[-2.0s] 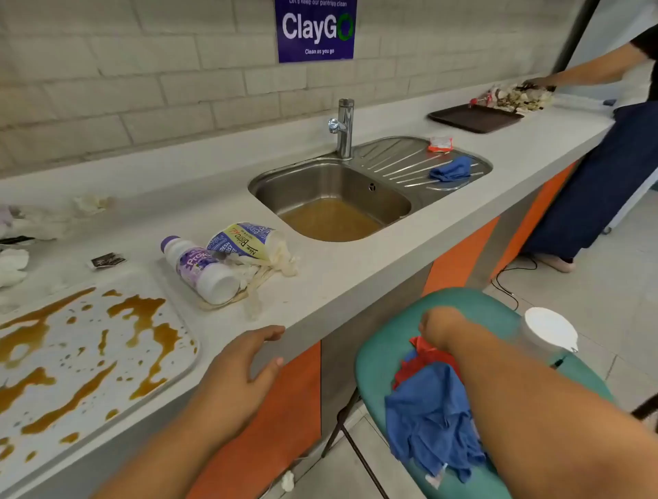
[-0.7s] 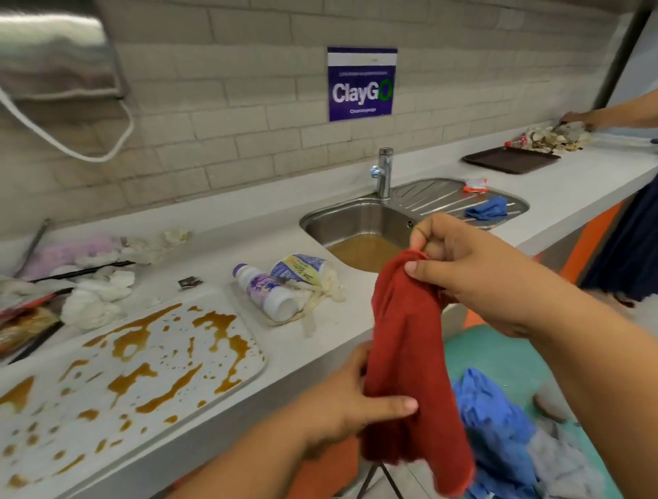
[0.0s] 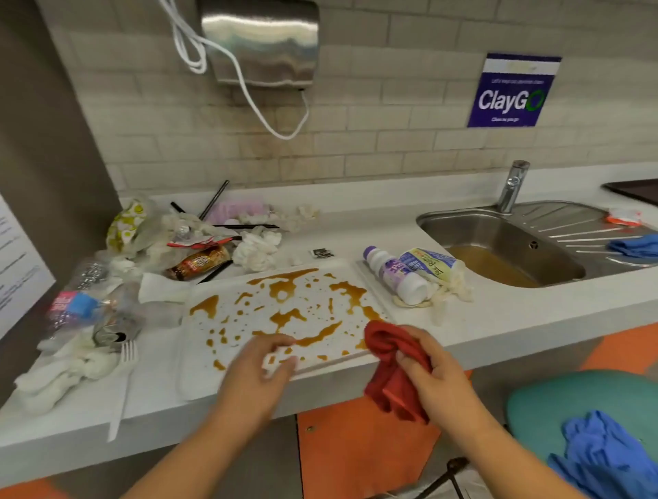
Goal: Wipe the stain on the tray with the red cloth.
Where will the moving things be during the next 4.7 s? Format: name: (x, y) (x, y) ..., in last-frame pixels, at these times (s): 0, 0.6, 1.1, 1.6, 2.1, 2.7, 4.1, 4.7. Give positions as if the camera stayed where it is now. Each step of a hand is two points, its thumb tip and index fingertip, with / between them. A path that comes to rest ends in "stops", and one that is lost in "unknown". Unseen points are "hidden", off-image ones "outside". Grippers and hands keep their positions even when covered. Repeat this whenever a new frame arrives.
red cloth: (396, 370) (387, 303) (382, 317) (378, 328) (380, 327) (389, 328) (373, 347) (344, 357)
left hand: (295, 353)/(297, 339) (230, 372)/(185, 327) (229, 376)/(184, 324) (226, 375)/(185, 324) stops
right hand: (397, 354)/(389, 328) (394, 295)/(386, 275) (377, 302)/(375, 298) (370, 313)/(368, 306) (386, 328)/(379, 318) (391, 326)/(389, 330) (363, 339)/(357, 340) (337, 346)/(324, 346)

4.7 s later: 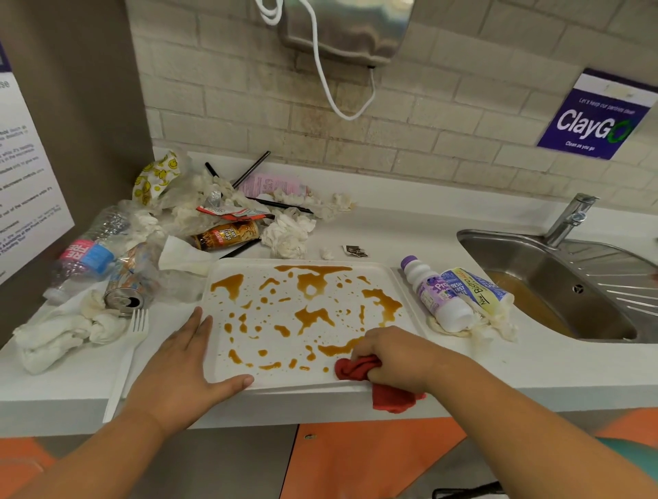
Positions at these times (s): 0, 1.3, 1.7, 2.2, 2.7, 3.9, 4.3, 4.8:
red cloth: (375, 381) (411, 369) (402, 361) (365, 361) (381, 348) (349, 370) (350, 372) (328, 378)
left hand: (248, 377)/(209, 306) (196, 333)/(198, 313) stops
right hand: (368, 366)/(351, 361) (403, 343)/(395, 335) (393, 335)/(385, 325) (360, 352)/(349, 340) (370, 328)/(358, 314) (343, 361)/(321, 350) (343, 364)/(321, 360) (323, 368)/(301, 366)

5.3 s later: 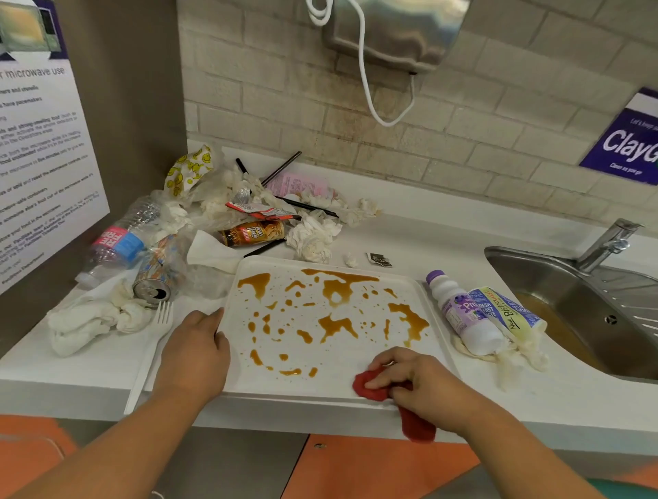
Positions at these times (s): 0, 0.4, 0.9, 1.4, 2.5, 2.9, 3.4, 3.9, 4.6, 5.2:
red cloth: (391, 396) (378, 394) (357, 395) (436, 370) (399, 363) (389, 363) (389, 346) (385, 355) (381, 340) (432, 329)
left hand: (215, 328)/(222, 307) (216, 329)/(222, 307) (216, 329)/(224, 308) (215, 329)/(225, 306) (217, 330)/(225, 307) (217, 328)/(225, 303) (217, 328)/(226, 304) (217, 332)/(231, 305) (220, 329)/(227, 293) (233, 309)/(226, 270)
right hand: (392, 391)/(365, 390) (383, 388)/(353, 382) (358, 385)/(331, 384) (445, 343)/(436, 329) (398, 337)/(392, 320) (386, 337)/(375, 320) (388, 322)/(378, 308) (379, 330)/(362, 314) (374, 314)/(358, 298) (439, 302)/(431, 287)

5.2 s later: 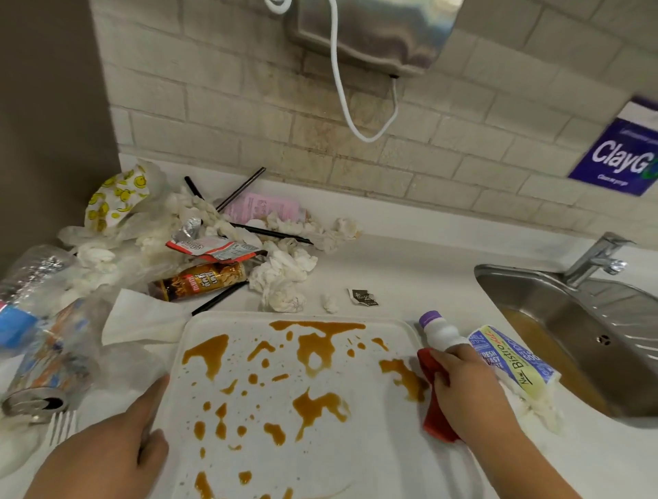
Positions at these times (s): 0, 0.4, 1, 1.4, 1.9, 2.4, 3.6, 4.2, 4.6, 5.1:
red cloth: (434, 397) (411, 396) (401, 390) (386, 399) (397, 371) (369, 378) (372, 375) (363, 353) (358, 346) (362, 351)
left hand: (170, 406)/(161, 347) (171, 405)/(164, 339) (174, 384)/(173, 332) (177, 388)/(176, 334) (176, 389)/(177, 336) (177, 388)/(176, 334) (177, 387)/(178, 335) (178, 383)/(177, 331) stops
right hand: (441, 363)/(429, 341) (416, 373)/(406, 356) (405, 369)/(399, 350) (388, 376)/(378, 353) (405, 351)/(397, 333) (371, 358)/(355, 336) (367, 380)/(362, 342) (364, 355)/(361, 323) (361, 350)/(354, 324) (365, 345)/(357, 322)

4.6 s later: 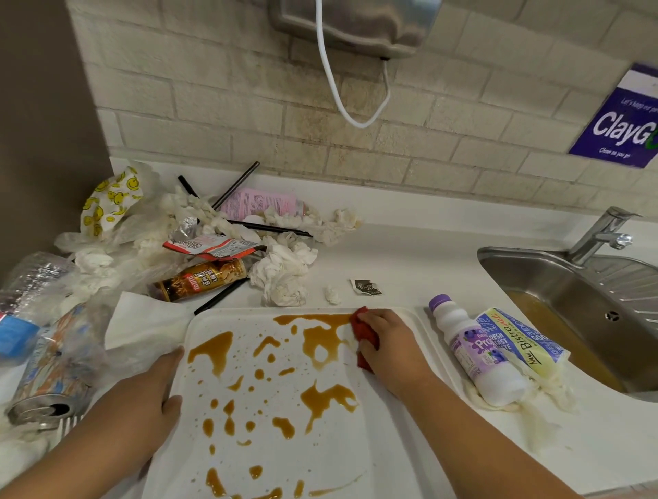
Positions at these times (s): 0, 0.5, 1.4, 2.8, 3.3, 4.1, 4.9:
red cloth: (363, 336) (367, 340) (334, 356) (361, 345) (344, 345) (364, 343) (357, 383)
right hand: (366, 340)/(358, 314) (371, 334)/(361, 312) (339, 358)/(317, 335) (365, 344)/(351, 323) (350, 337)/(331, 319) (365, 311)/(347, 301) (344, 381)/(351, 336)

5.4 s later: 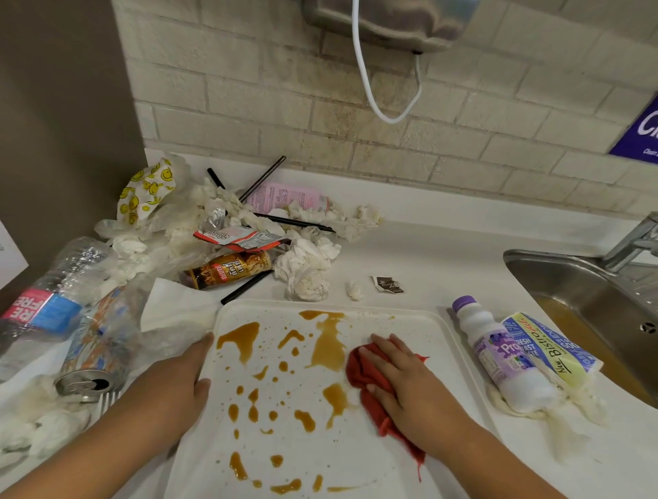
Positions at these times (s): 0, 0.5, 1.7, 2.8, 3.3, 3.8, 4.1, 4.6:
red cloth: (374, 389) (359, 364) (335, 398) (380, 354) (366, 346) (326, 347) (330, 349) (311, 350)
right hand: (366, 376)/(361, 338) (353, 353)/(354, 329) (333, 401)/(314, 363) (383, 330)/(377, 317) (375, 325)/(372, 314) (325, 321)/(318, 305) (332, 327)/(316, 308) (310, 336)/(292, 313)

